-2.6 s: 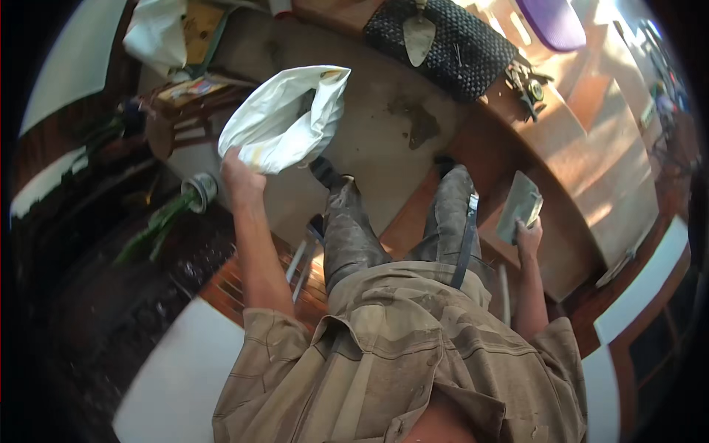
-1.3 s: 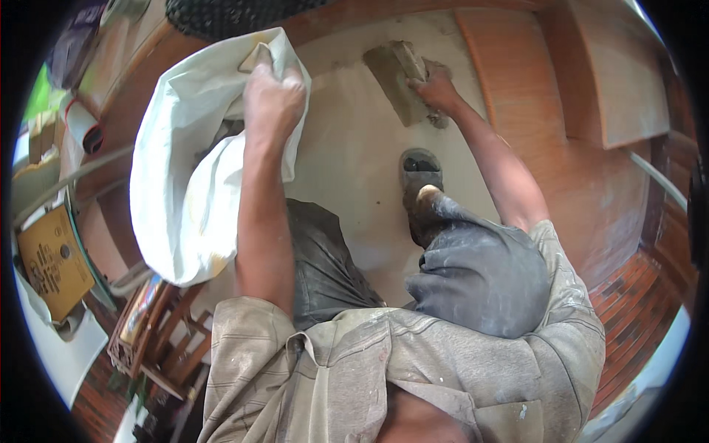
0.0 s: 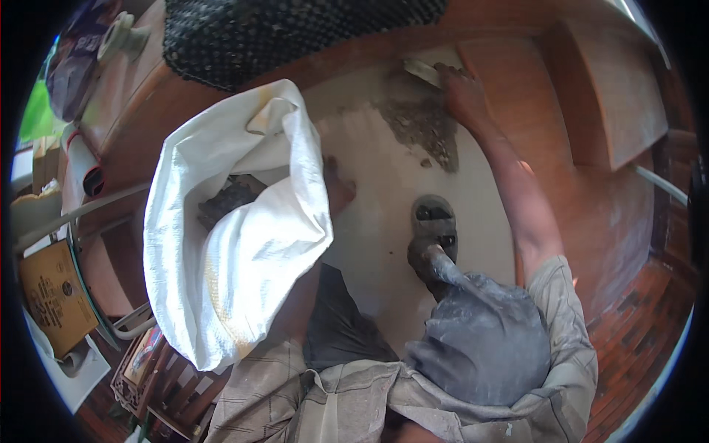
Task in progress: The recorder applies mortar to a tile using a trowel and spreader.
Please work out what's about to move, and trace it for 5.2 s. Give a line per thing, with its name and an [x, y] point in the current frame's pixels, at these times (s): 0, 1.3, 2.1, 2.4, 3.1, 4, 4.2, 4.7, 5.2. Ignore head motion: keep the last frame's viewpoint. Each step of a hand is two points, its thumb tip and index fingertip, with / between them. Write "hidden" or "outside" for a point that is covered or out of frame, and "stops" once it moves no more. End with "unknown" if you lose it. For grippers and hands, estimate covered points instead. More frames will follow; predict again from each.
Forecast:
green rectangular mortar spreader: [417, 78] [419, 127] [445, 146] [445, 142] [297, 109] [421, 106] [419, 81] [492, 107] [463, 128]
right hand: [449, 86]/[439, 68] [452, 136]/[436, 113] [442, 154]/[444, 142] [461, 158]/[458, 145] [332, 157]/[336, 109] [455, 109]/[454, 87] [443, 88]/[431, 66] [495, 105]/[501, 83] [474, 150]/[483, 128]

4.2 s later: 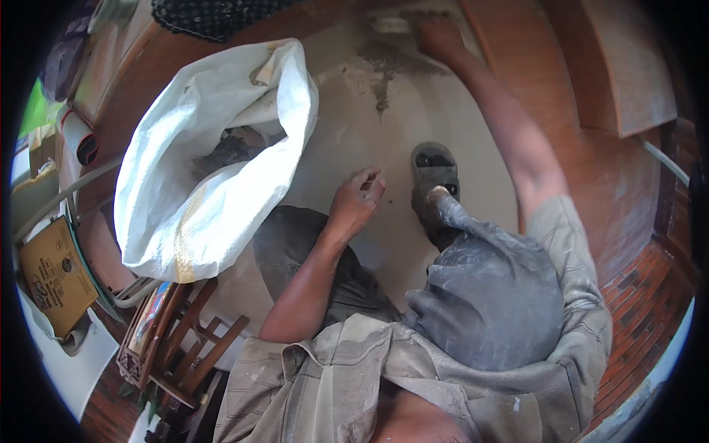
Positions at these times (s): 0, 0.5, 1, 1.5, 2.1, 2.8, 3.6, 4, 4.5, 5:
green rectangular mortar spreader: [393, 28] [472, 50] [443, 71] [388, 90] [442, 73] [411, 81] [404, 52] [370, 98] [402, 73] [354, 74]
left hand: [383, 182]/[377, 171] [337, 109]/[312, 102] [333, 115]/[309, 102] [354, 106]/[328, 90] [352, 103]/[334, 84] [395, 119]/[379, 88] [327, 143]/[318, 135] [355, 127]/[330, 117] [389, 179]/[372, 140] [313, 162]/[294, 155]
right hand: [420, 33]/[405, 12] [475, 46]/[480, 26] [456, 94]/[463, 72] [416, 109]/[413, 93] [454, 81]/[457, 64] [428, 91]/[423, 86] [428, 41]/[431, 15] [384, 90]/[390, 77] [436, 61]/[434, 50] [388, 7]/outside

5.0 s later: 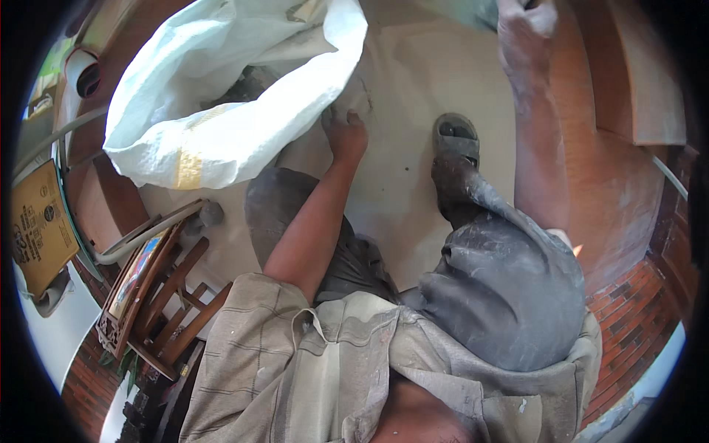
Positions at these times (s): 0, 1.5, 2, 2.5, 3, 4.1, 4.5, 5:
white woven sack: [235, 91] [296, 48] [267, 71] [283, 77] [245, 154] stops
green rectangular mortar spreader: [471, 11] [518, 90] [509, 88] [509, 88] [509, 88] outside [266, 79] [254, 103]
pointed metal trowel with wooden handle: hidden hidden hidden hidden [193, 138] [146, 177] [125, 211] [115, 207]
left hand: [357, 113]/[338, 103] [243, 61]/[200, 21] [205, 124]/[169, 97] [222, 42]/[212, 48] [109, 146]/[125, 115] [66, 137]/[81, 142] [58, 143]/[74, 157] [59, 122]/[71, 142]
right hand: outside [526, 87]/[532, 79] unknown

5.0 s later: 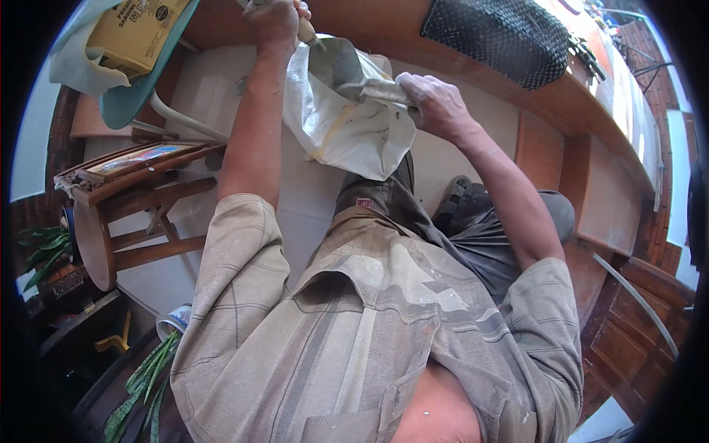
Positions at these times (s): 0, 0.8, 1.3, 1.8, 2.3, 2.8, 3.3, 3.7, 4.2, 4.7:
green rectangular mortar spreader: [374, 92] [377, 102] [343, 103] [374, 81] [347, 89] [379, 97] [394, 82] [409, 89] [390, 94] [419, 76]
pointed metal trowel with wooden handle: [330, 61] [326, 70] [313, 113] [325, 96] [316, 98] [319, 90] [349, 78] [337, 90] [364, 101] [319, 131]
left hand: outside outside/[267, 4] [266, 50]/[258, 69] [223, 76]/[251, 84] [206, 94]/[232, 96] [218, 79]/[242, 86] [247, 35]/[259, 52] [229, 24]/[245, 46] [345, 23]/[326, 37] [362, 44]/outside
right hand: [405, 102]/[403, 83] [413, 119]/[407, 101] [350, 137]/[358, 107] [402, 107]/[409, 80] [376, 114]/[379, 96] [400, 116]/[406, 94] [410, 119]/[415, 96] [417, 109]/[424, 92] [413, 102]/[418, 92] [442, 58]/[436, 37]

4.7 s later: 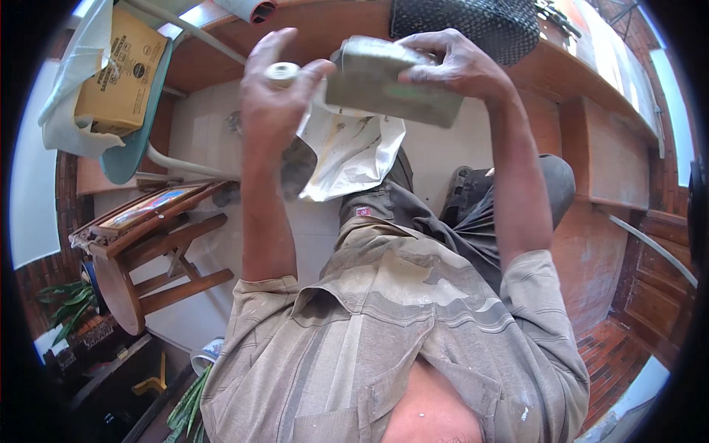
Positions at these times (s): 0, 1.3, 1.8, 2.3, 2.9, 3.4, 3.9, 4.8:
green rectangular mortar spreader: [390, 83] [320, 141] [292, 146] [299, 161] [318, 173] [310, 173] [318, 171] [292, 157]
pointed metal trowel with wooden handle: [297, 161] [397, 89] [336, 158] [350, 177] [359, 184] [362, 196] [365, 190] [351, 143]
left hand: [326, 67]/[285, 33] [303, 158]/[311, 158] [268, 155]/[279, 156] [271, 164]/[286, 166] [288, 173]/[302, 175] [278, 170]/[291, 172] [291, 169]/[303, 172] [273, 168]/[285, 169]
right hand: [403, 62]/[396, 41] [430, 144]/[441, 150] [382, 193]/[394, 186] [401, 197]/[414, 190] [414, 197]/[423, 189] [422, 204]/[434, 194] [424, 190]/[436, 181] [405, 188]/[420, 185]

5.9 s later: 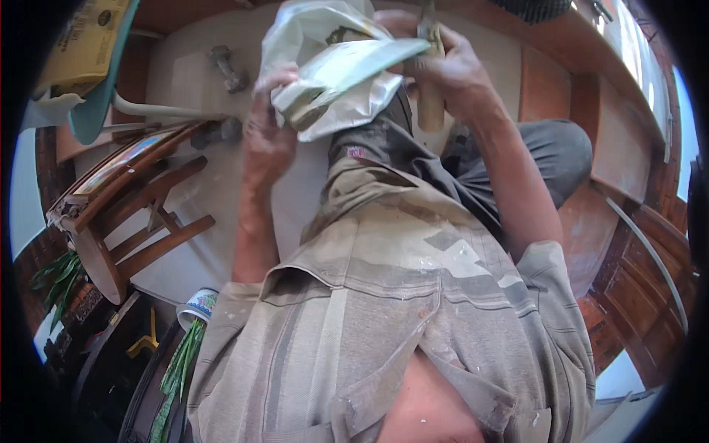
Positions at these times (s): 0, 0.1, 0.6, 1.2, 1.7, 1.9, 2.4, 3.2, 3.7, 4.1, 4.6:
green rectangular mortar spreader: [338, 78] [339, 71] [309, 94] [312, 125] [318, 124] [319, 127] [333, 154] [303, 106] [285, 98] [284, 108] [291, 106]
pointed metal trowel with wooden handle: [429, 55] [429, 54] [375, 115] [369, 133] [362, 119] [372, 75] [377, 83] [323, 99] [326, 107] [362, 76] [361, 115]
left hand: [309, 108]/[293, 73] [307, 95]/[291, 56] [275, 94]/[289, 91] [276, 116]/[292, 116] [277, 112]/[295, 113] [283, 114]/[299, 115] [297, 121]/[310, 126] [304, 111]/[276, 97] [291, 118]/[279, 104] [281, 121]/[272, 108] [261, 114]/[265, 103]
right hand: [395, 59]/[388, 37] [395, 55]/[390, 37] [434, 127]/[447, 116] [431, 125]/[442, 122] [421, 103]/[434, 104] [428, 73]/[439, 75] [442, 90]/[441, 89] [362, 137]/[379, 138] [373, 145]/[387, 143] [393, 121]/[406, 123] [420, 134]/[433, 128]

